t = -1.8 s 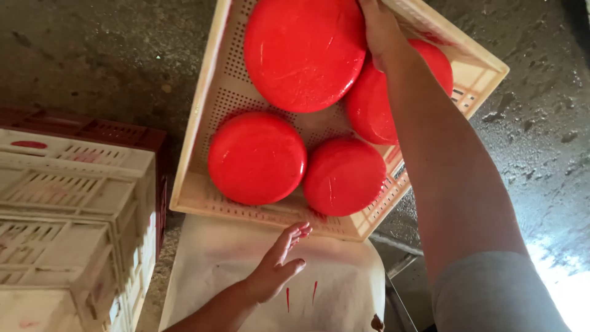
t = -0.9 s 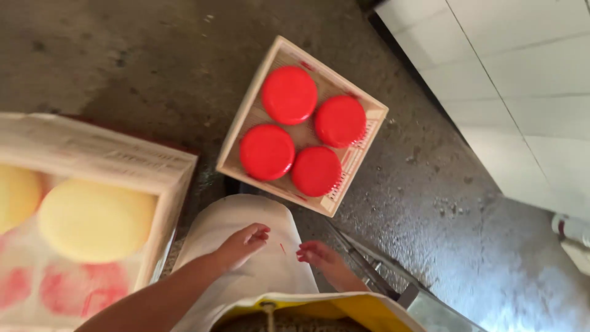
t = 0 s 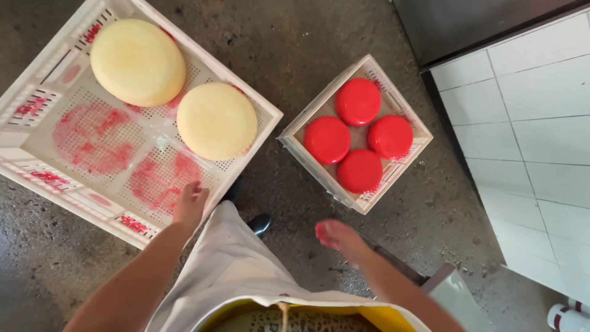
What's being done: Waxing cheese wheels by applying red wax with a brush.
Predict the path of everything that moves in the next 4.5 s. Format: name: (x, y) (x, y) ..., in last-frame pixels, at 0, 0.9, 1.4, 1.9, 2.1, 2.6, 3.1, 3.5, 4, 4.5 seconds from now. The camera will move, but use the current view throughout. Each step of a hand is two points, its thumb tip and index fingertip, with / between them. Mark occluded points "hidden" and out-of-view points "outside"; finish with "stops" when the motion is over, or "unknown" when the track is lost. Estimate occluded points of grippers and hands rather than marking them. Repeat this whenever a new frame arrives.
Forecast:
smaller pale yellow cheese wheel: (217, 121) (214, 120) (190, 161) outside outside outside outside hidden hidden hidden
larger pale yellow cheese wheel: (137, 63) (137, 63) (137, 63) (137, 63) (137, 63) (137, 63) (137, 63) (137, 63) (148, 76) (159, 129)
left hand: (209, 190)/(199, 183) (187, 114)/(182, 121) (123, 144)/(148, 137) outside/(330, 320) outside outside outside (230, 171)/(225, 155) (155, 39)/(138, 31) (139, 84)/(123, 101)
right hand: (326, 224)/(320, 224) (231, 86)/(240, 104) (250, 148)/(234, 147) outside outside outside outside (314, 318)/(315, 306) (272, 207)/(274, 204) (197, 125)/(207, 126)

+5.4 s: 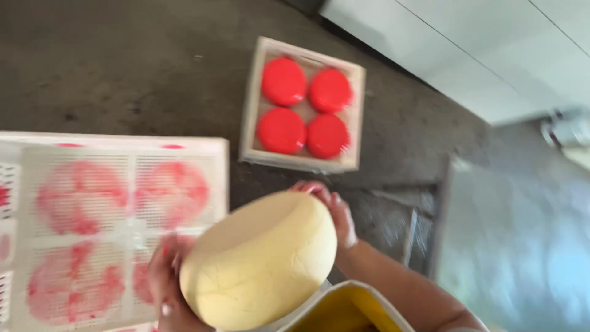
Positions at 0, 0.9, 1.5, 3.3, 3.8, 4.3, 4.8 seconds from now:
larger pale yellow cheese wheel: (258, 260) outside outside stops
white perforated crate with red stains: (115, 235) hidden hidden (170, 159) (316, 75) (321, 85) (322, 80)
left hand: (151, 235)/(155, 212) outside outside (163, 247)/(143, 253) (254, 93)/(242, 86) (266, 84)/(258, 95) (270, 96)/(256, 94)
right hand: (336, 196)/(304, 195) outside outside (266, 119)/(275, 117) (382, 114)/(391, 123) (377, 120)/(380, 132) (375, 121)/(383, 133)

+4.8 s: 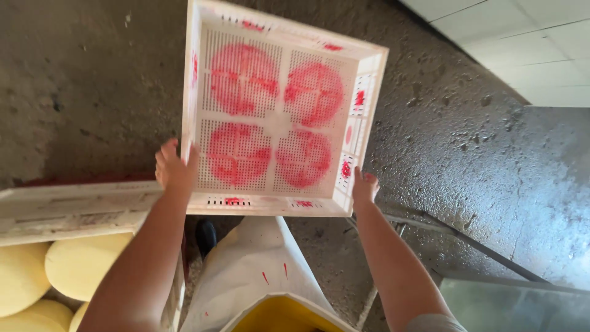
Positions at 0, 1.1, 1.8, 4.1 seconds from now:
white perforated crate with red stains: (279, 113) (328, 268) stops
left hand: (196, 147)/(176, 143) outside/(234, 326) outside outside
right hand: (355, 165)/(365, 176) outside outside outside

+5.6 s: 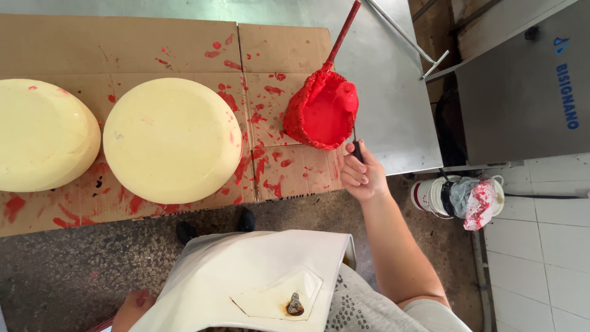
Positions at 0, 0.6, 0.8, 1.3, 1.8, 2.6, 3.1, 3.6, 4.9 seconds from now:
small red wax roller with black handle: (353, 124) (348, 127) (344, 126) (277, 135) (242, 117) (262, 154) (253, 147) (239, 126) (253, 159)
left hand: (155, 294)/(147, 294) (158, 295)/(151, 295) (158, 295)/(153, 297) (155, 292)/(150, 293) (118, 289)/(114, 282) (163, 201)/(158, 148) (158, 203)/(136, 154) (160, 206)/(133, 153) (201, 190)/(151, 148)
right hand: (360, 142)/(353, 150) (355, 146)/(350, 153) (353, 147)/(346, 154) (301, 151)/(289, 170) (264, 137)/(253, 157) (278, 166)/(276, 184) (270, 162)/(269, 180) (256, 145)/(255, 164) (275, 176)/(268, 189)

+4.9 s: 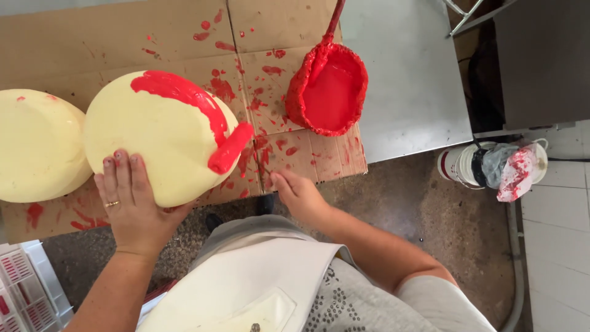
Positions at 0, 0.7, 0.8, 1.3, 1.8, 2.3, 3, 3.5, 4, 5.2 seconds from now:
small red wax roller with black handle: (250, 155) (225, 109) (220, 108) (225, 115) (239, 116) (226, 109) (240, 113) (231, 121) (244, 136) (275, 124)
left hand: (196, 194)/(135, 158) (190, 200)/(128, 166) (191, 201)/(128, 168) (190, 202)/(125, 170) (205, 188)/(139, 157) (206, 187)/(144, 156) (169, 206)/(143, 147) (167, 207)/(132, 157) (173, 201)/(136, 150) (201, 184)/(142, 148)
right hand: (275, 172)/(269, 186) (249, 132)/(251, 152) (244, 129)/(242, 149) (248, 138)/(246, 158) (261, 140)/(259, 145) (252, 137)/(252, 126) (260, 143)/(259, 136) (252, 144)/(243, 150) (264, 166)/(261, 156) (297, 148)/(290, 144)

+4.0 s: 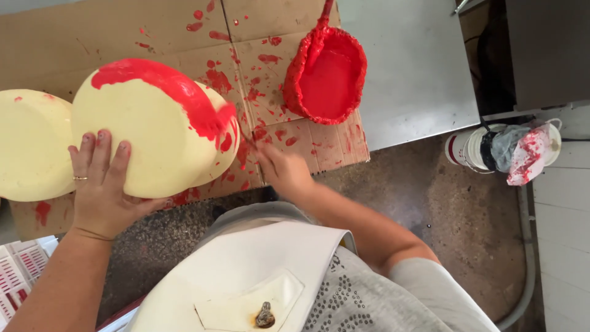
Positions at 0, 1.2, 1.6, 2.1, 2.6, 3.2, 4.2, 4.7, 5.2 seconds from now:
small red wax roller with black handle: (238, 128) (268, 114) (255, 127) (174, 54) (220, 101) (215, 108) (229, 104) (213, 80) (221, 102)
left hand: (168, 197)/(127, 146) (195, 179)/(132, 145) (193, 182)/(132, 144) (188, 185)/(134, 144) (173, 200)/(134, 151) (169, 204)/(124, 159) (181, 189)/(137, 146) (206, 174)/(151, 139) (187, 192)/(148, 156)
right hand: (259, 158)/(257, 148) (291, 138)/(284, 134) (282, 151)/(268, 137) (205, 77)/(190, 64) (245, 120)/(230, 112) (242, 126)/(226, 119) (254, 135)/(244, 118) (242, 113)/(230, 95) (248, 134)/(237, 117)

